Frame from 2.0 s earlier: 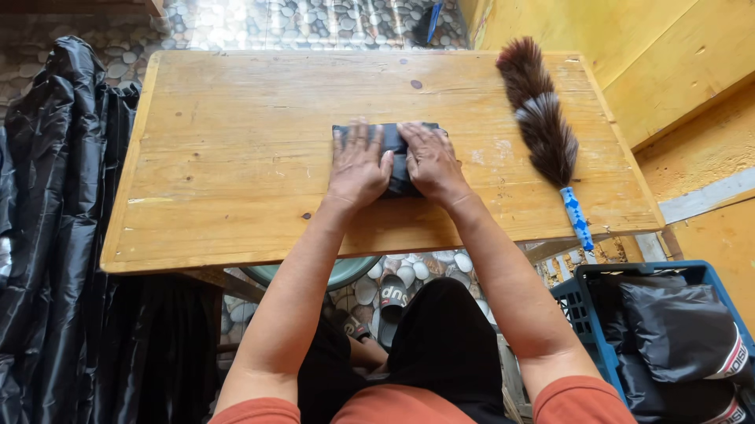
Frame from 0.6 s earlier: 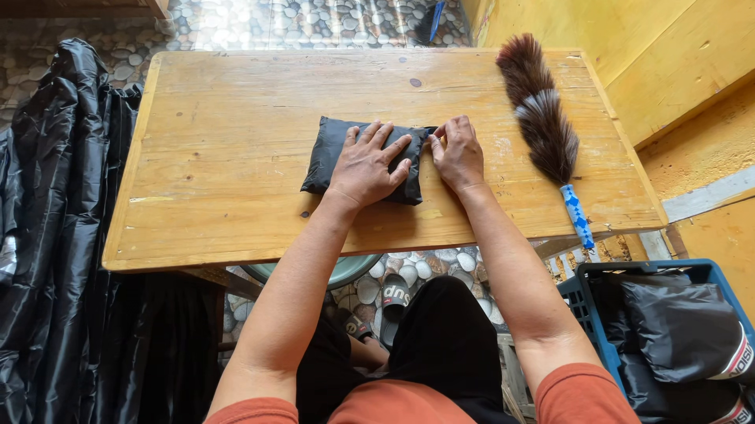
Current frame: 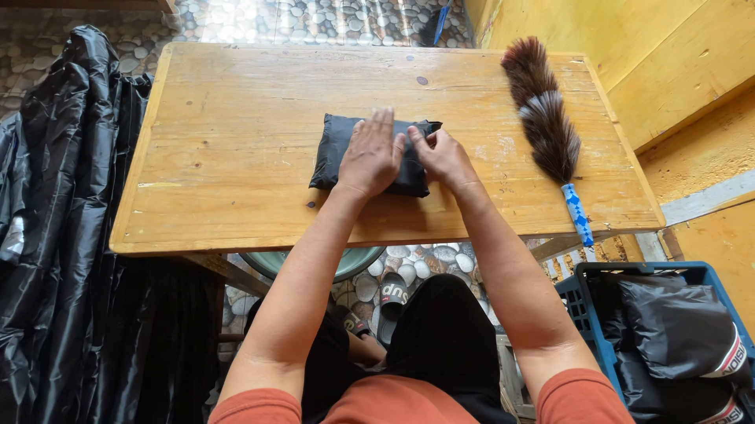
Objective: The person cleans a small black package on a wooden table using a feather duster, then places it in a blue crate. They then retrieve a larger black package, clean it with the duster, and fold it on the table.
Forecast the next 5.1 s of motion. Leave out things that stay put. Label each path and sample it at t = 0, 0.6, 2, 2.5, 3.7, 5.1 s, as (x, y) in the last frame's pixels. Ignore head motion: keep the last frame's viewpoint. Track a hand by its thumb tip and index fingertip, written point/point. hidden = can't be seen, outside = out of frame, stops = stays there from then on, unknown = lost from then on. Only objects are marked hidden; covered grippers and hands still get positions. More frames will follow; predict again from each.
small black pouch with VISION label: (373, 155) (374, 118) (382, 142) (398, 152) (739, 408) (718, 405)
left hand: (403, 135)/(392, 113) (346, 122)/(320, 83) (348, 146)/(336, 130) (370, 135)/(342, 138) (691, 378)/(659, 375) (667, 336)/(631, 340)
right hand: (405, 130)/(424, 145) (409, 128)/(426, 106) (423, 144)/(432, 146) (418, 156)/(435, 154) outside outside

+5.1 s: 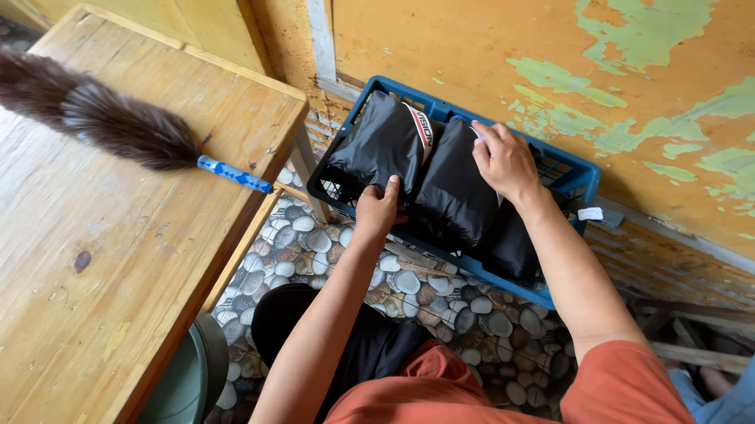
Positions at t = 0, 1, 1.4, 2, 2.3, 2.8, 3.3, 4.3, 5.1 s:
small black pouch with VISION label: (458, 183) (446, 195) (365, 236) stops
left hand: (396, 176)/(392, 196) (390, 185)/(377, 196) (374, 209)/(370, 211) (60, 356)/(39, 363) (52, 391)/(28, 386) outside outside outside outside
right hand: (476, 142)/(471, 123) (454, 147)/(459, 120) (418, 146)/(425, 116) (179, 306)/(165, 276) (80, 388)/(64, 363) outside outside outside outside

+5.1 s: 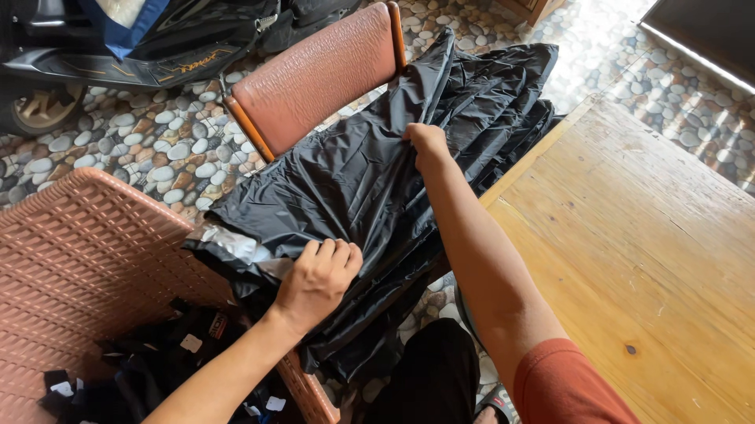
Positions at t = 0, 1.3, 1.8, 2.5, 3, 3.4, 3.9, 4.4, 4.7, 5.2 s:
long black folded garment with silver stripe: (342, 183) (492, 184) (714, 299) outside outside stops
left hand: (346, 259)/(352, 247) (353, 279)/(369, 263) (461, 231)/(474, 223) (573, 234)/(593, 229) (530, 256)/(580, 241) (617, 312)/(647, 262) (684, 289)/(657, 269) (729, 350)/(730, 299) (701, 347)/(705, 299) (722, 350)/(723, 298)
right hand: (398, 137)/(411, 137) (536, 179)/(550, 171) (677, 321)/(678, 328) outside outside outside outside outside outside outside

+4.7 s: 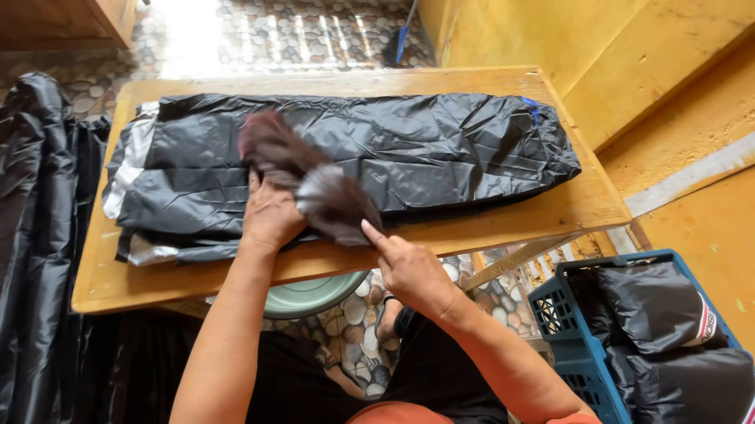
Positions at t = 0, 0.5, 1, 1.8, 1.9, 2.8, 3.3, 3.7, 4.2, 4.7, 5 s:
brown feather duster with blue handle: (324, 194) (522, 146) (547, 158) (216, 221) (191, 216) (251, 184) (324, 196) (401, 174) (305, 201) (548, 167) (591, 154)
left hand: (321, 200)/(302, 170) (325, 193)/(304, 162) (322, 194)/(303, 159) (219, 218)/(193, 206) (217, 217)/(191, 206) (218, 223)/(196, 210) (215, 222)/(195, 210) (216, 221)/(197, 210) (218, 218)/(200, 207) (221, 213)/(195, 198) (283, 263)/(259, 205)
right hand: (384, 259)/(362, 222) (521, 222)/(517, 185) (555, 228)/(553, 204) (302, 286)/(287, 254) (301, 270)/(285, 236) (333, 259)/(319, 224) (369, 277)/(358, 238) (451, 232)/(451, 206) (357, 278)/(341, 245) (569, 232)/(577, 205) (598, 212)/(610, 193)

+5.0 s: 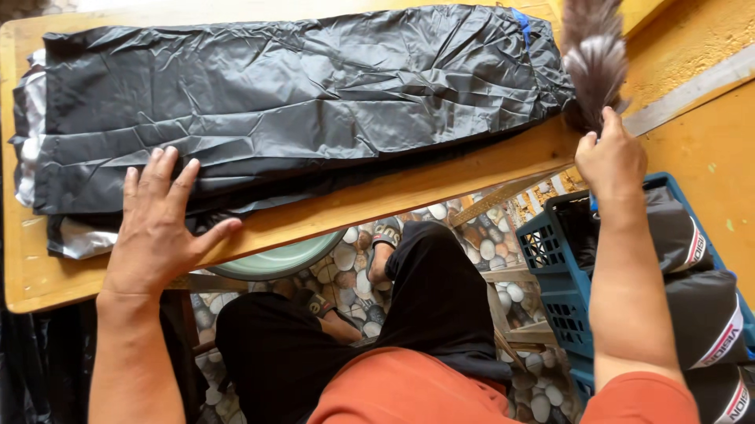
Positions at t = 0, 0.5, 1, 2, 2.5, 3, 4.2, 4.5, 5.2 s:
brown feather duster with blue handle: (593, 65) (591, 62) (547, 95) (547, 95) (547, 95) hidden (582, 47) (387, 82) (361, 114)
long black folded garment with silver stripe: (295, 112) (295, 112) (299, 98) (292, 92) (294, 101) (298, 104) (290, 102) stops
left hand: (236, 228)/(194, 163) (216, 220)/(210, 156) (197, 191)/(209, 147) (148, 177)/(158, 167) (39, 107)/(45, 71) (112, 41)/(114, 34) (277, 117)/(245, 83) stops
right hand: (592, 135)/(606, 111) (577, 130)/(603, 91) (471, 170)/(476, 103) (485, 101)/(478, 90) (580, 11)/(574, 6) outside (587, 124)/(598, 100) (446, 191)/(436, 143) (425, 202)/(410, 166)

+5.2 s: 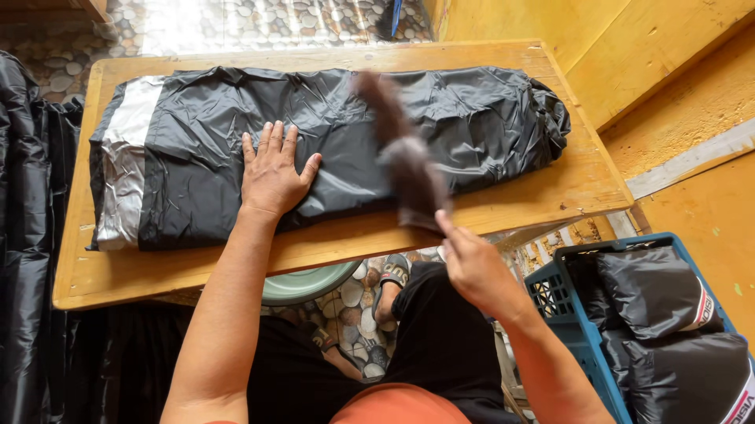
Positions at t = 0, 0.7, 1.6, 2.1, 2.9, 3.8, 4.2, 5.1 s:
brown feather duster with blue handle: (408, 163) (405, 167) (257, 171) (276, 177) (409, 165) (531, 148) (331, 181) (421, 150)
left hand: (320, 156)/(294, 129) (229, 175)/(186, 159) (164, 180)/(155, 160) (169, 180)/(160, 158) (279, 153)/(251, 135) (298, 166)/(267, 143) (293, 159)/(266, 140) (254, 165)/(219, 154)
right hand: (447, 243)/(435, 209) (425, 234)/(422, 202) (296, 244)/(295, 209) (316, 261)/(306, 220) (446, 245)/(432, 208) (523, 224)/(525, 196) (373, 266)/(359, 229) (455, 215)/(445, 187)

